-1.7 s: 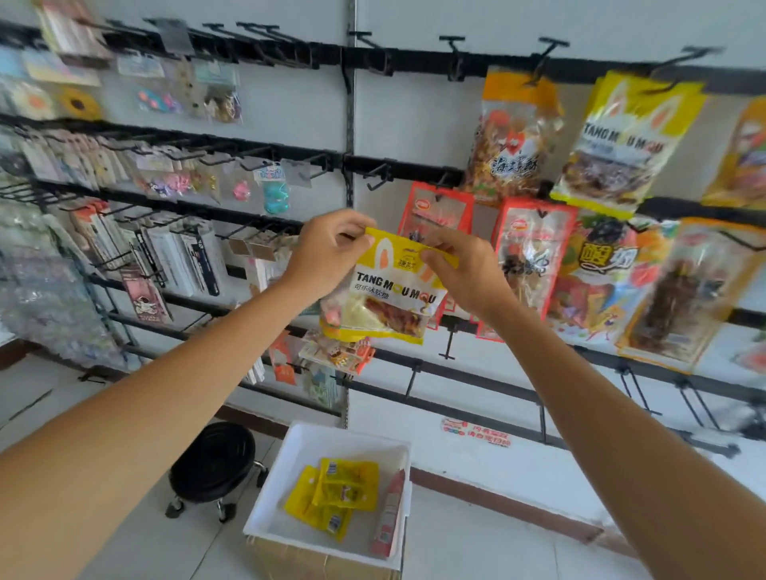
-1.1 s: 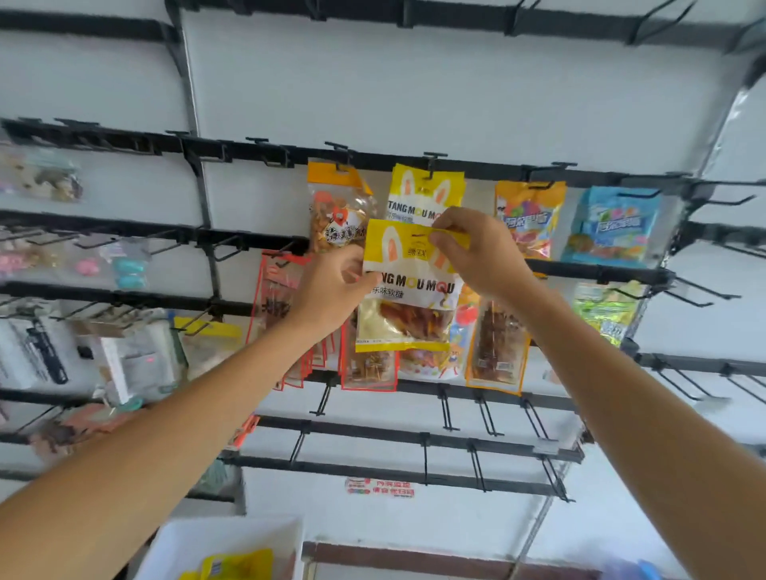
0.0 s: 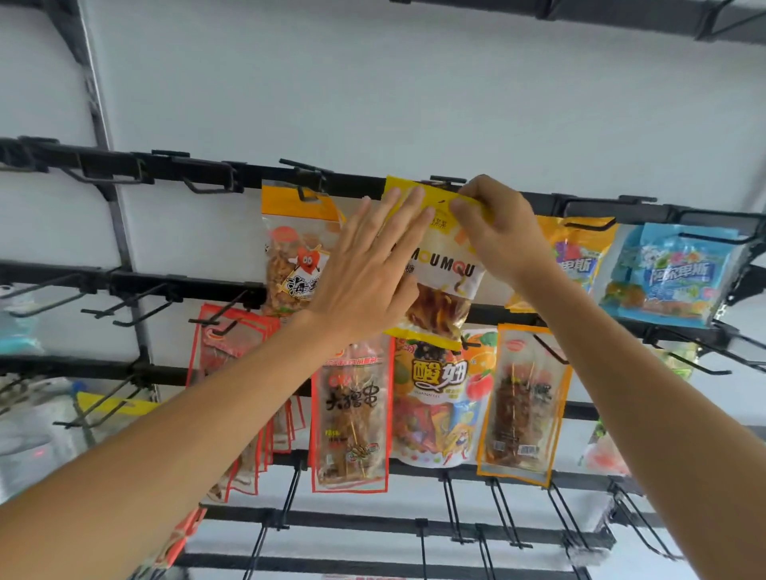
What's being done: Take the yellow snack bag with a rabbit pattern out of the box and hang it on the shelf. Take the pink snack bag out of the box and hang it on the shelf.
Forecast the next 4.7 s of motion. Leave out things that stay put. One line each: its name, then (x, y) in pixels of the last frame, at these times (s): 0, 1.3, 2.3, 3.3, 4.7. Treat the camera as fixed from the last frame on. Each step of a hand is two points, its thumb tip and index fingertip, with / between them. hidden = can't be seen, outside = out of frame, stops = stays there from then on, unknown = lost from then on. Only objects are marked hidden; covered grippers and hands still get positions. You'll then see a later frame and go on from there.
left hand: (409, 264)/(423, 204) (428, 262)/(421, 216) (376, 315)/(381, 274) outside outside
right hand: (457, 203)/(458, 213) (431, 248)/(440, 227) (417, 313)/(412, 304) outside outside

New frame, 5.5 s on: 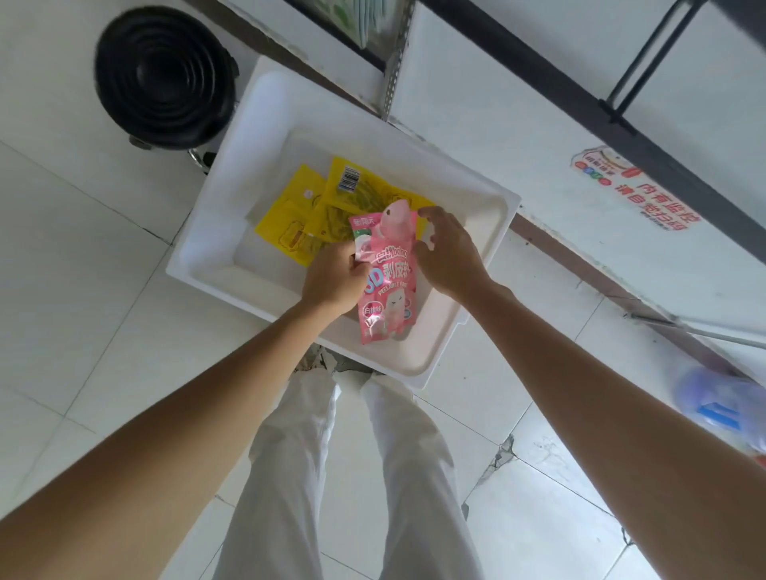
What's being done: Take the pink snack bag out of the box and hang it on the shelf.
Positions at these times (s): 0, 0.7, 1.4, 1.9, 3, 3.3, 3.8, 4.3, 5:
pink snack bag: (387, 273) (374, 211) hidden hidden hidden hidden hidden hidden hidden
left hand: (366, 262)/(367, 268) (330, 177)/(314, 147) unknown
right hand: (419, 242)/(420, 213) (424, 150)/(440, 176) unknown

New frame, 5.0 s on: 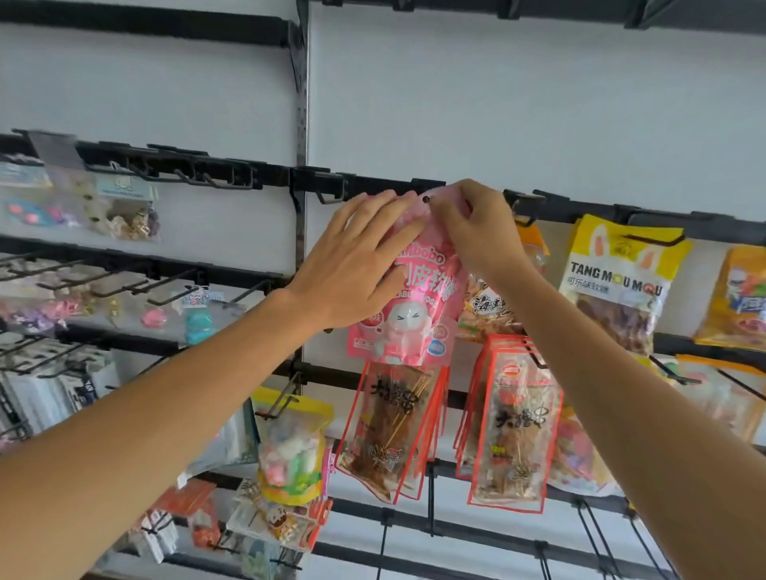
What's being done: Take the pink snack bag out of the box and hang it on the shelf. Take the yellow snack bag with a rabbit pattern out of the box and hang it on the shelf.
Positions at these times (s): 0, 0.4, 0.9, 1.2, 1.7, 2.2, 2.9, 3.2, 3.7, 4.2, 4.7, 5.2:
pink snack bag: (410, 280) (412, 289) (406, 277) (405, 269) (407, 262) (405, 262) (397, 263) stops
left hand: (402, 261)/(417, 213) (402, 263)/(414, 223) (414, 297)/(409, 224) (412, 300)/(407, 218) (405, 302)/(404, 229) (387, 297)/(398, 245) (349, 334)/(363, 299) (327, 410)/(337, 363) outside outside outside outside
right hand: (439, 198)/(439, 209) (435, 208)/(439, 220) (439, 205)/(435, 206) (439, 202)/(435, 200) (435, 219)/(445, 204) (433, 262)/(430, 248) (401, 322)/(405, 302) (378, 389)/(380, 359) outside outside outside outside

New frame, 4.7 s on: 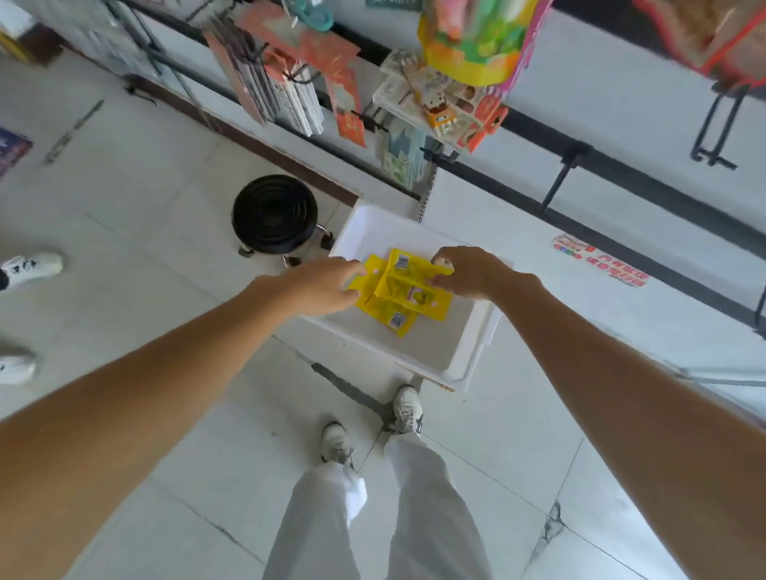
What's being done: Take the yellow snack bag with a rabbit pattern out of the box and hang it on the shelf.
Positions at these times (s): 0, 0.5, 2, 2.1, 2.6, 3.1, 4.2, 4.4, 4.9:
yellow rabbit snack bag: (414, 285) (418, 282) (385, 245) (381, 226) (360, 170) outside hidden hidden hidden
left hand: (357, 291)/(363, 269) (395, 303)/(406, 285) (380, 270)/(385, 232) (376, 235)/(382, 211) (327, 109)/(330, 125) outside unknown
right hand: (430, 279)/(433, 262) (438, 300)/(434, 284) (416, 233)/(411, 235) (412, 215)/(405, 218) (424, 77)/(435, 94) outside unknown

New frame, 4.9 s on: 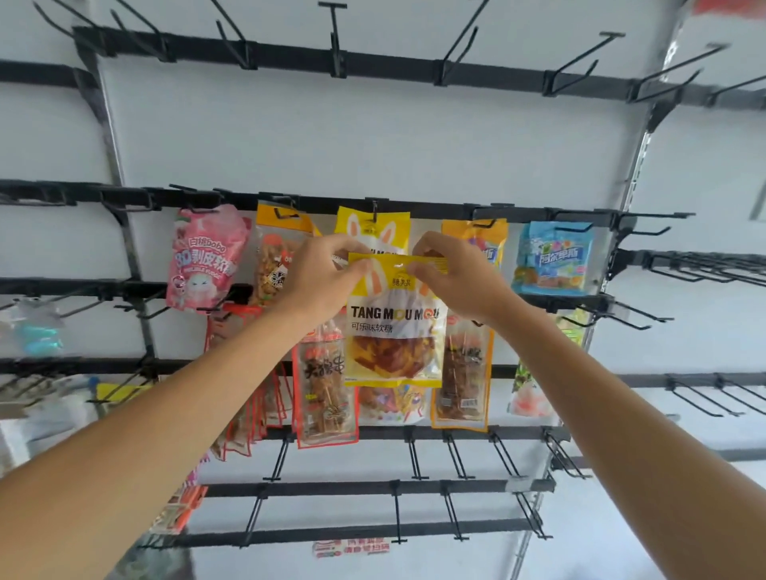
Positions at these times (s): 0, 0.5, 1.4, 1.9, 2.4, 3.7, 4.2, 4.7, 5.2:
yellow rabbit snack bag: (396, 318) (377, 271) (371, 267) (375, 276) (377, 269) (363, 260) stops
left hand: (373, 257)/(372, 252) (356, 227)/(345, 199) (360, 214)/(358, 217) (361, 220)/(359, 223) (361, 232)/(350, 207) (355, 275)/(357, 262) (268, 357)/(271, 343) (4, 531)/(16, 491) outside
right hand: (410, 261)/(410, 258) (386, 219)/(389, 221) (379, 214)/(382, 224) (381, 222)/(379, 235) (380, 215)/(378, 222) (379, 271)/(377, 275) (302, 354)/(300, 337) (120, 491)/(120, 455) outside

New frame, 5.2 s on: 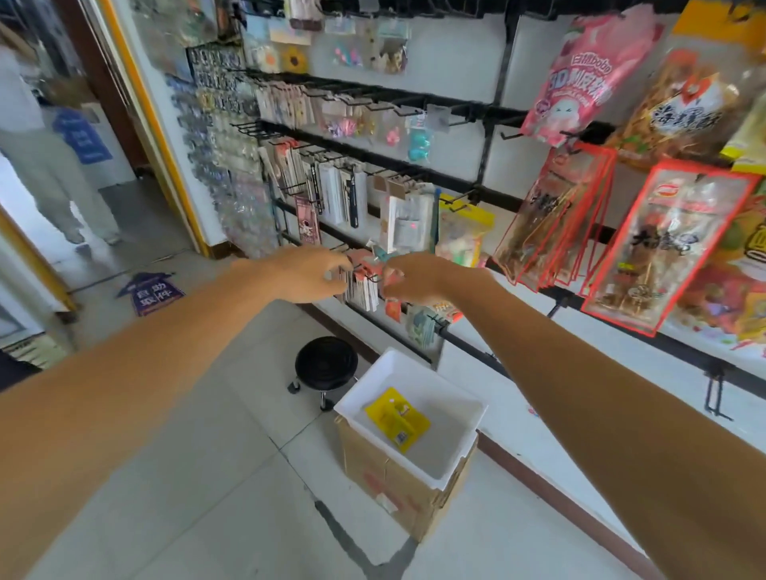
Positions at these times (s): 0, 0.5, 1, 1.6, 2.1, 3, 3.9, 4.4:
yellow rabbit snack bag: (397, 419) (397, 419) (397, 419) (397, 419) (394, 418) (414, 367) (409, 265) (383, 259)
left hand: (346, 281)/(352, 265) (360, 301)/(363, 292) (371, 339)/(375, 338) (384, 401)/(389, 401) (379, 416)/(383, 417) (398, 348)/(396, 361) (409, 257)/(406, 261) (382, 220)/(382, 225)
right hand: (382, 289)/(379, 271) (393, 306)/(394, 299) (400, 337)/(401, 334) (411, 403)/(413, 405) (399, 410)/(408, 404) (416, 365)/(423, 366) (432, 269)/(437, 270) (406, 229)/(401, 223)

